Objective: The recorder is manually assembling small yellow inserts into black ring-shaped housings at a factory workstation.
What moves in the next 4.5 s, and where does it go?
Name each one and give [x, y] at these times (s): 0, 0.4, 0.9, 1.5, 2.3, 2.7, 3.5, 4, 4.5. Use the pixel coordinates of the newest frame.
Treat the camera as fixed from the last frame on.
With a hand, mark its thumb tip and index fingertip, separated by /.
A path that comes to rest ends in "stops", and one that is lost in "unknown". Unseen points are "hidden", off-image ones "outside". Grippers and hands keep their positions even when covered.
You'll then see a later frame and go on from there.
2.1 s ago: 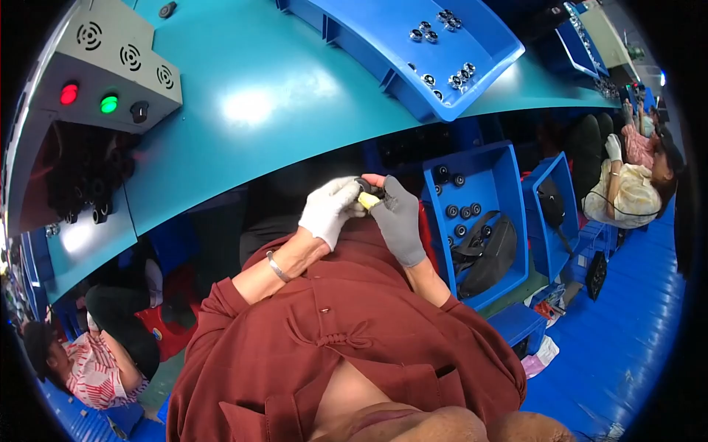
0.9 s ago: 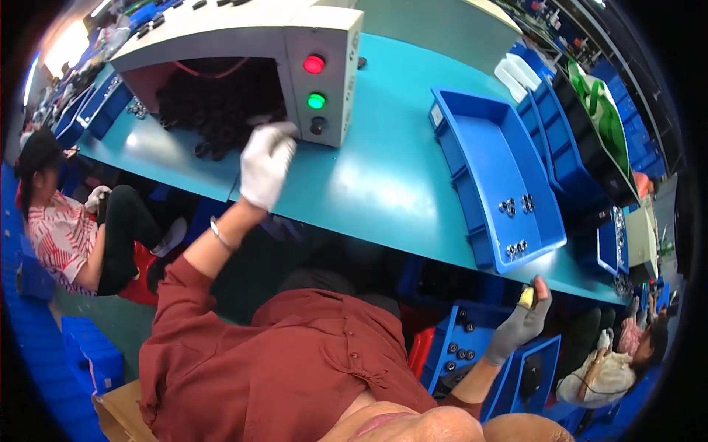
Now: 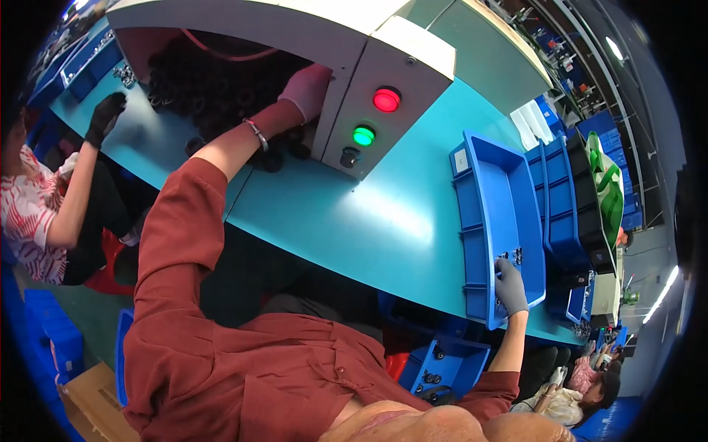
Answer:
black rubber tire ring: hidden [291, 98] [337, 221] [394, 270] [428, 294] [427, 299] [425, 300] [421, 299] [419, 296]
chrome wheel hub: hidden hidden hidden [495, 275] [460, 301] [440, 304] [426, 304] [419, 303] hidden
left hand: [332, 88]/[332, 72] [300, 112]/[290, 91] [340, 244]/[332, 185] [393, 290]/[395, 246] [417, 286]/[433, 282] [425, 300]/[429, 283] [421, 309]/[429, 289] [418, 306]/[424, 290] [422, 297]/[425, 290]
right hand: [494, 274]/[494, 270] [492, 281]/[492, 276] [496, 280]/[493, 275] [495, 282]/[494, 278] [462, 309]/[468, 292] [442, 313]/[448, 300] [432, 312]/[438, 294] [422, 313]/[433, 298] [413, 309]/[425, 295]

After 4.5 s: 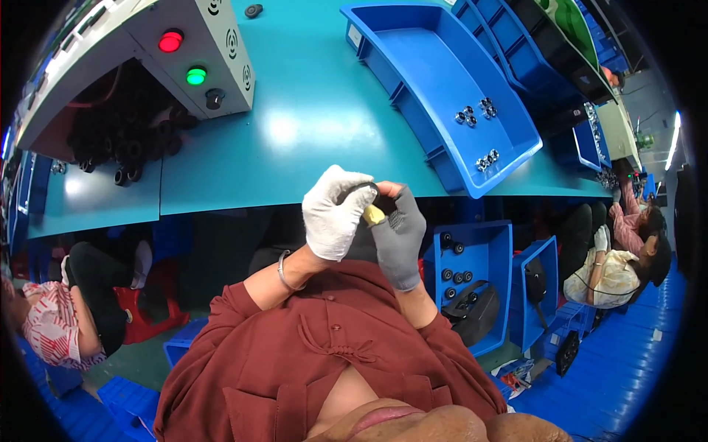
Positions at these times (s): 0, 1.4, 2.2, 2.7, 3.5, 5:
black rubber tire ring: [366, 192] [369, 199] [362, 213] [362, 210] [372, 225] [376, 232]
chrome wheel hub: hidden [369, 201] [363, 217] [364, 212] [372, 227] [375, 232]
left hand: [369, 191]/[367, 182] [354, 197]/[364, 194] [366, 220]/[365, 208] [358, 217]/[362, 208] [368, 223]/[371, 224] [366, 229]/[373, 227]
right hand: [368, 210]/[373, 188] [378, 212]/[378, 188] [381, 220]/[372, 199] [380, 218]/[370, 198] [366, 243]/[372, 210] [379, 244]/[383, 217]

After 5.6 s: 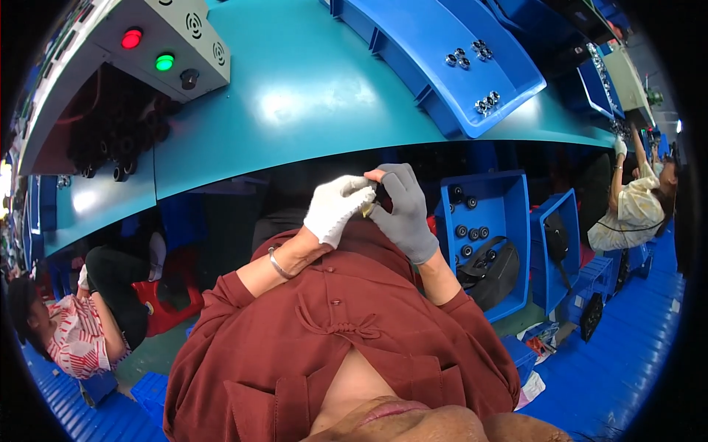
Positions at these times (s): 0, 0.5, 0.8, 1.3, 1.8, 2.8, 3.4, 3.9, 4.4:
left hand: [368, 192]/[372, 185] [364, 184]/[376, 187] [360, 176]/[380, 181] [378, 203]/[376, 176] [368, 194]/[373, 186] [367, 203]/[364, 180] [361, 187]/[364, 188] [366, 199]/[372, 200] [282, 177]/[286, 161]
right hand: [373, 203]/[374, 178] [381, 203]/[375, 180] [377, 203]/[377, 178] [384, 205]/[386, 177] [390, 197]/[381, 183] [378, 187]/[377, 196] [388, 192]/[374, 190] [386, 204]/[377, 195] [471, 184]/[475, 166]

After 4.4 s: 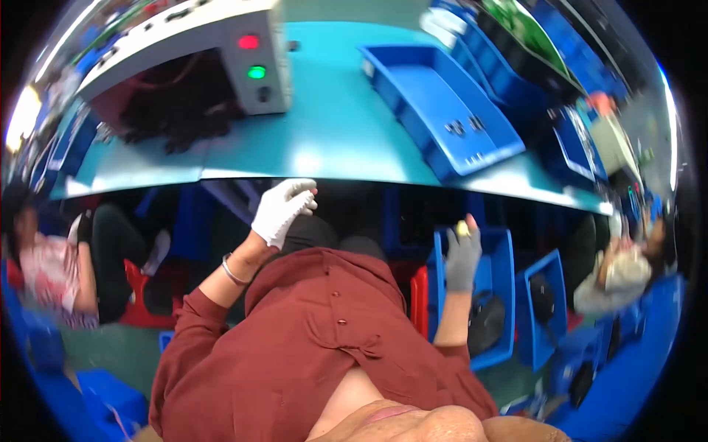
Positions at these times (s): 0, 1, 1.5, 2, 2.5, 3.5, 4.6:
black rubber tire ring: hidden hidden [229, 111] [329, 152] [360, 155] [361, 170] [360, 169]
chrome wheel hub: hidden hidden hidden [454, 133] [449, 145] [388, 168] [360, 172]
left hand: [309, 193]/[314, 184] [221, 114]/[229, 107] [232, 115]/[229, 107] [317, 145]/[331, 154] [342, 149]/[363, 153] [367, 182]/[359, 158] [358, 175]/[357, 167]
right hand: [461, 230]/[465, 217] [456, 140]/[454, 135] [466, 145]/[465, 141] [459, 136]/[457, 131] [452, 149]/[451, 143] [390, 176]/[391, 162] [367, 181]/[371, 160]

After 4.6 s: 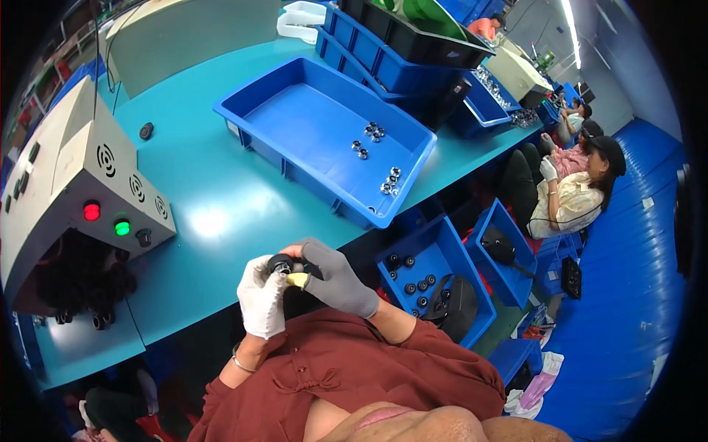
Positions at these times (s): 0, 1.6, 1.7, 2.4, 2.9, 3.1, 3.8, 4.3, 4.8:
black rubber tire ring: [280, 265] [284, 267] [283, 265] [294, 258] [297, 261] [289, 271] [300, 268] stops
chrome wheel hub: [282, 269] hidden hidden [297, 261] [299, 264] [299, 265] [302, 269] [298, 271] hidden
left hand: [281, 271]/[275, 259] [293, 265]/[286, 260] [290, 263]/[284, 259] [292, 263]/[288, 254] [299, 266]/[295, 253] [294, 275]/[291, 267] [299, 272]/[300, 267] stops
right hand: [294, 278]/[286, 253] [303, 270]/[293, 254] [302, 270]/[292, 254] [311, 263]/[302, 252] [313, 263]/[308, 253] [302, 271]/[297, 264] [312, 261]/[300, 257] [312, 267]/[296, 254] [311, 267]/[300, 260]

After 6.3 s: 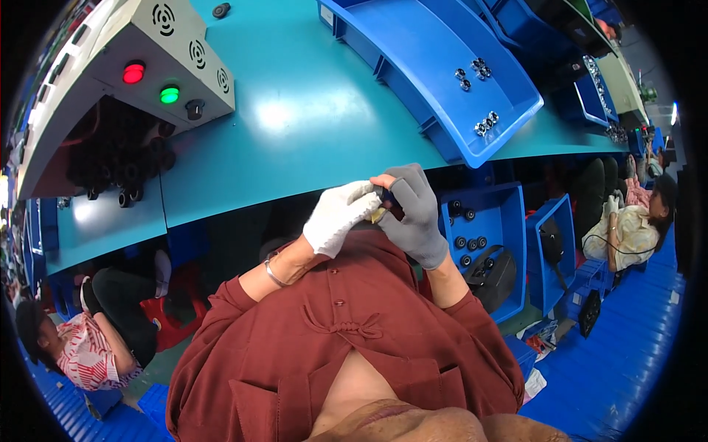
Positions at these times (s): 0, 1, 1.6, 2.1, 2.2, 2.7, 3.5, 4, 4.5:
black rubber tire ring: [381, 194] [369, 183] [376, 188] [375, 183] [377, 183] [382, 191] [383, 198] [388, 208] [397, 216]
chrome wheel hub: hidden [368, 183] [376, 190] [374, 185] [376, 185] [381, 193] [383, 199] [388, 209] [396, 218]
left hand: [375, 195]/[380, 192] [376, 197]/[369, 167] [367, 190]/[371, 189] [368, 182]/[373, 179] [370, 182]/[372, 183] [374, 185]/[378, 194] [376, 189]/[380, 207] [380, 193]/[385, 212] [388, 215]/[385, 221]
right hand: [389, 208]/[378, 180] [389, 193]/[386, 171] [392, 196]/[381, 177] [389, 199]/[384, 173] [391, 199]/[385, 172] [394, 201]/[386, 181] [402, 200]/[385, 189] [400, 217]/[390, 199] [411, 210]/[402, 213]

